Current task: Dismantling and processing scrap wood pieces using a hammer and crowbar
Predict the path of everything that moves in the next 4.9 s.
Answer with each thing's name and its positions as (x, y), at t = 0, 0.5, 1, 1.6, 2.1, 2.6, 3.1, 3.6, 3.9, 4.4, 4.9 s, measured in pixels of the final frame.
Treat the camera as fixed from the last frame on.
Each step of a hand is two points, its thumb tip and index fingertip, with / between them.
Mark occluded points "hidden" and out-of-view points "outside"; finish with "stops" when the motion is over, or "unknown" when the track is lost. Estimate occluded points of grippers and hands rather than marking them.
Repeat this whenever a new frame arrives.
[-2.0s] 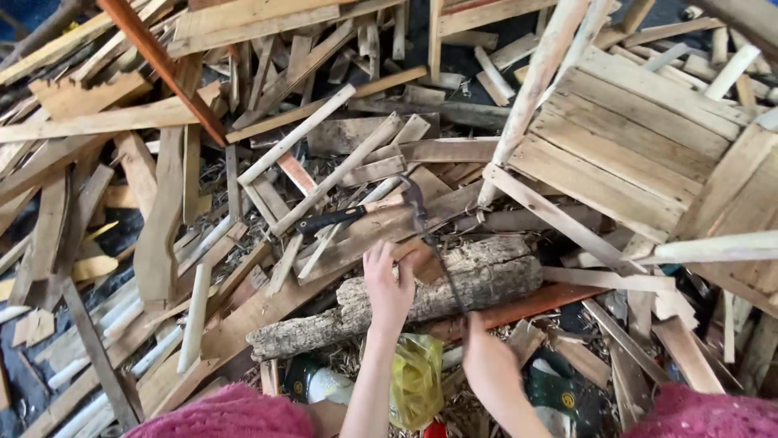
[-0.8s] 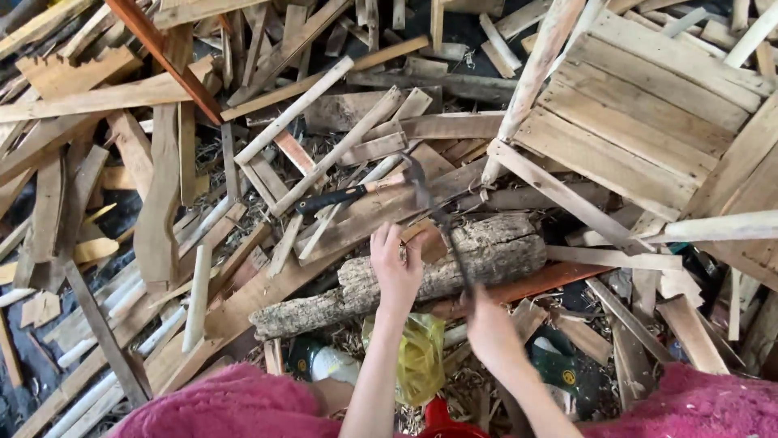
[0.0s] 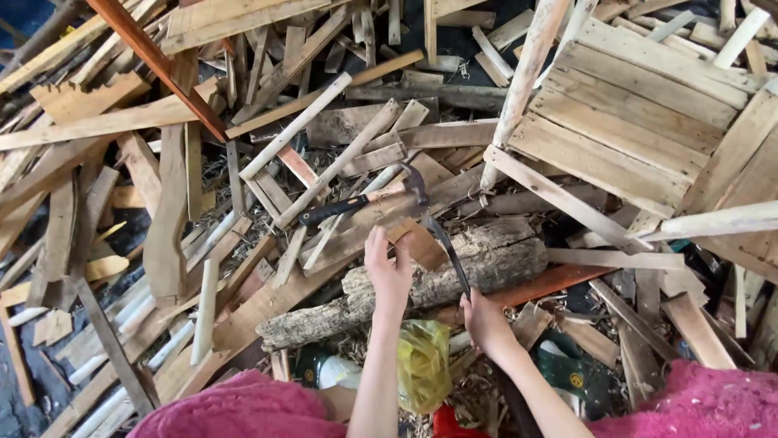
short flat wooden plank: (417, 245) (415, 241) (414, 243) (416, 240) (433, 239) (432, 240) (423, 236) (415, 234) (415, 240) (395, 237) (373, 298)
dark long-handled billhook: (472, 302) (456, 281) (455, 297) (455, 279) (478, 289) (489, 304) (485, 289) (480, 290) (486, 301) (480, 295) (380, 426)
left hand: (409, 235)/(399, 228) (410, 235)/(398, 228) (407, 238)/(395, 227) (412, 239)/(404, 231) (432, 239)/(432, 235) (435, 234)/(424, 229) (419, 231)/(409, 225) (403, 235)/(396, 223) (402, 233)/(393, 224) (367, 228)/(362, 216) (298, 237)/(315, 232)
right hand: (466, 304)/(467, 299) (465, 299)/(461, 305) (467, 304)/(468, 315) (467, 303)/(466, 307) (471, 300)/(473, 302) (472, 300)/(475, 296) (467, 302)/(471, 303) (470, 296)/(470, 296) (471, 302)/(477, 295) (471, 294)/(476, 286) (473, 272)/(464, 261)

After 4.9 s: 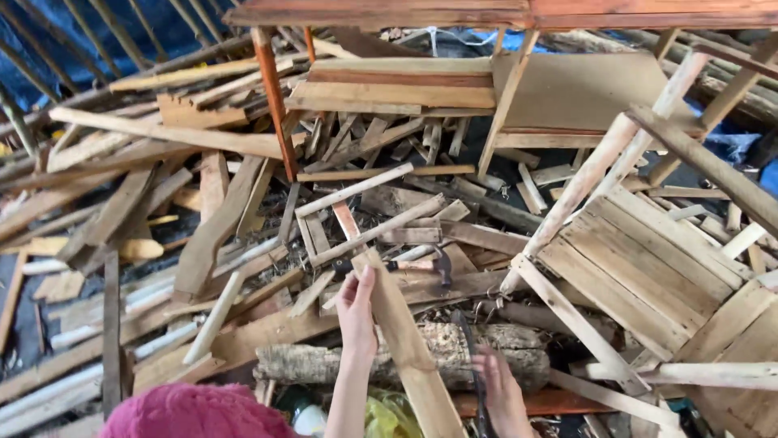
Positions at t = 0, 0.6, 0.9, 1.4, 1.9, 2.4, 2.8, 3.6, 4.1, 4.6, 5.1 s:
short flat wooden plank: (407, 347) (460, 321) (439, 331) (423, 314) (414, 316) (412, 311) (421, 322) (454, 369) (437, 362) (440, 347) (428, 356)
dark long-handled billhook: (479, 389) (479, 389) (479, 389) (460, 394) (453, 397) (421, 370) (472, 372) (479, 334) (455, 319) (468, 315) (445, 310)
left hand: (367, 271)/(377, 273) (379, 276)/(412, 276) (411, 288)/(413, 265) (421, 296)/(411, 281) (421, 298)/(421, 289) (422, 295)/(421, 292) (418, 305)/(417, 300) (427, 310)/(434, 308) outside outside outside
right hand: (488, 363)/(480, 352) (471, 395)/(454, 383) (468, 395)/(454, 386) (478, 392)/(473, 382) (473, 393)/(467, 379) (478, 390)/(468, 367) (478, 408)/(467, 393) (469, 404)/(479, 407) (440, 386)/(453, 401) (446, 375)/(465, 390) (438, 380)/(446, 395)

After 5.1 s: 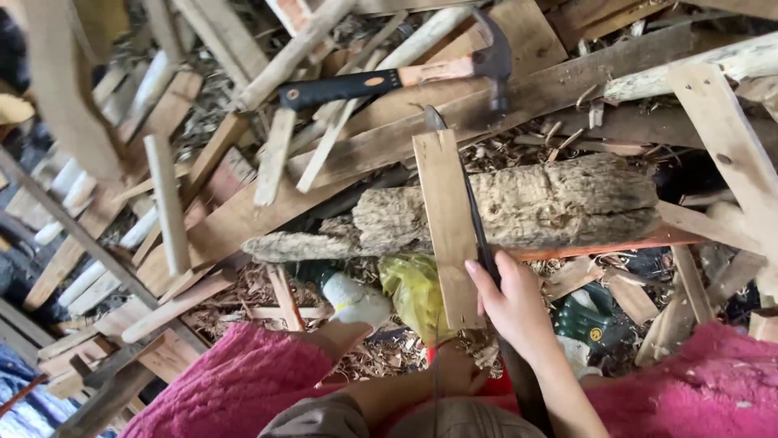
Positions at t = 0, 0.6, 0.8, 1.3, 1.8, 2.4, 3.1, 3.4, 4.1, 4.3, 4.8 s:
short flat wooden plank: (450, 229) (412, 265) (424, 279) (375, 271) (428, 269) (404, 280) (441, 288) (438, 269) (451, 276) (459, 284) (463, 286)
dark long-handled billhook: (492, 275) (464, 297) (471, 300) (533, 268) (528, 286) (523, 264) (545, 322) (516, 300) (511, 289) (510, 292) (499, 283)
left hand: (484, 371)/(474, 369) (274, 268)/(326, 232) (328, 245)/(352, 226) (382, 267)/(375, 259) (431, 256)/(425, 240) (395, 276)/(392, 269) (429, 277)/(425, 253) (434, 278)/(426, 253) (431, 280)/(425, 258) (437, 288)/(432, 266) (457, 284)/(453, 281)
right hand: (467, 269)/(477, 283) (443, 298)/(449, 312) (463, 311)/(466, 299) (520, 276)/(527, 262) (516, 285)/(529, 284) (518, 273)/(522, 272) (536, 319)/(525, 327) (505, 306)/(514, 299) (509, 305)/(506, 289) (504, 306)/(506, 292) (500, 299)/(506, 280)

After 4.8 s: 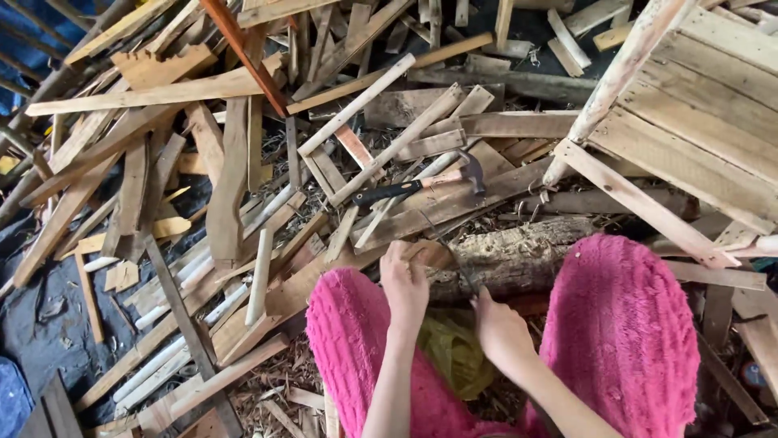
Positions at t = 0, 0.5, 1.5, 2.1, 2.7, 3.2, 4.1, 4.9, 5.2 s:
short flat wooden plank: (429, 255) (426, 251) (426, 247) (430, 245) (433, 242) (425, 252) (407, 258) (421, 256) (424, 254)
dark long-handled billhook: (478, 297) (478, 298) (476, 303) (489, 288) (502, 305) (494, 316) (484, 324) (499, 325) (526, 323)
left hand: (426, 255)/(422, 251) (416, 258)/(413, 245) (429, 241)/(421, 247) (425, 246)/(424, 235) (429, 238)/(426, 248) (434, 243)/(430, 252) (411, 252)/(411, 248) stops
right hand: (480, 308)/(485, 296) (476, 308)/(483, 308) (476, 311)/(482, 299) (483, 303)/(482, 298) (490, 304)/(491, 316) (480, 310)/(481, 318) (477, 332)/(482, 328) (495, 335)/(497, 321) (507, 331)/(498, 332)

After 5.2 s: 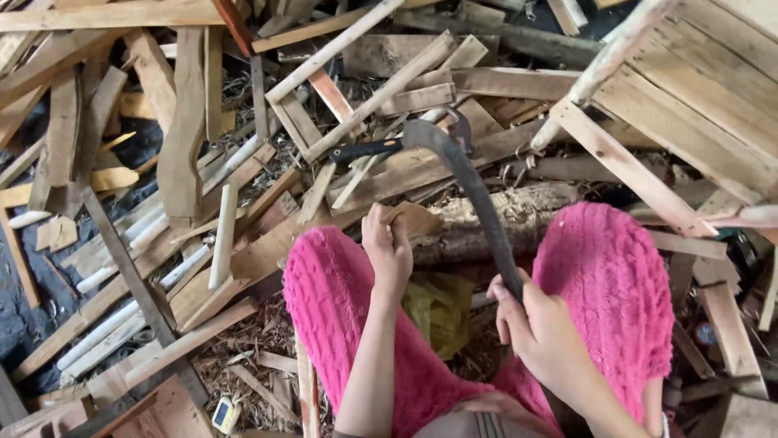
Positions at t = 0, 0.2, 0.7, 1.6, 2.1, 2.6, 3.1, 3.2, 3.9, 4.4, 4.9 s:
short flat wooden plank: (413, 220) (411, 224) (411, 226) (412, 231) (413, 232) (406, 223) (398, 217) (399, 224) (407, 223) stops
dark long-handled billhook: (515, 290) (482, 297) (484, 300) (487, 302) (493, 301) (484, 294) (479, 281) (479, 291) (481, 277) (468, 271) (454, 252)
left hand: (403, 223)/(402, 217) (407, 224)/(409, 221) (402, 223)/(403, 212) (405, 226)/(405, 219) (406, 226)/(406, 217) (407, 223)/(398, 218) (398, 212)/(396, 220) (399, 214)/(398, 219) (403, 214)/(401, 222) (397, 208)/(398, 213) (394, 210)/(394, 210)
right hand: (497, 298)/(487, 299) (472, 300)/(473, 306) (477, 304)/(482, 296) (479, 309)/(480, 304) (484, 305)/(487, 304) (478, 303)/(481, 299) (469, 289)/(476, 294) (467, 291)/(470, 300) (472, 280)/(481, 279) (459, 275)/(467, 264) (455, 269)/(458, 250)

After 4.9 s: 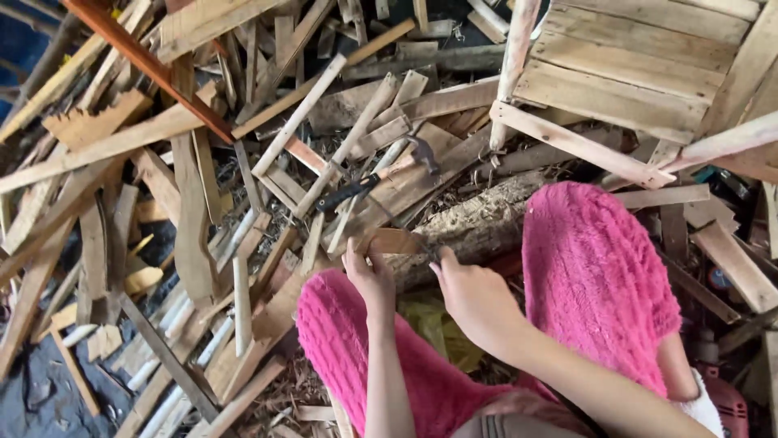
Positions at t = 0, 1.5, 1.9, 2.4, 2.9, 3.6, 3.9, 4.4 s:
short flat wooden plank: (391, 242) (398, 237) (395, 240) (388, 244) (383, 243) (376, 247) (355, 277) (409, 280)
dark long-handled billhook: (440, 262) (454, 263) (458, 246) (472, 269) (473, 271) (474, 275) (476, 273) (481, 297)
left hand: (376, 238)/(377, 238) (382, 232)/(382, 235) (384, 234)/(380, 237) (381, 231)/(379, 236) (378, 233)/(371, 238) (357, 245)/(346, 235) (281, 273)/(279, 273) (335, 250)/(340, 241)
right hand: (443, 276)/(444, 259) (451, 265)/(458, 250) (457, 260)/(455, 238) (464, 268)/(470, 275) (467, 275)/(476, 273) (464, 274)/(475, 280) (468, 272)/(471, 287) (460, 253)/(450, 259)

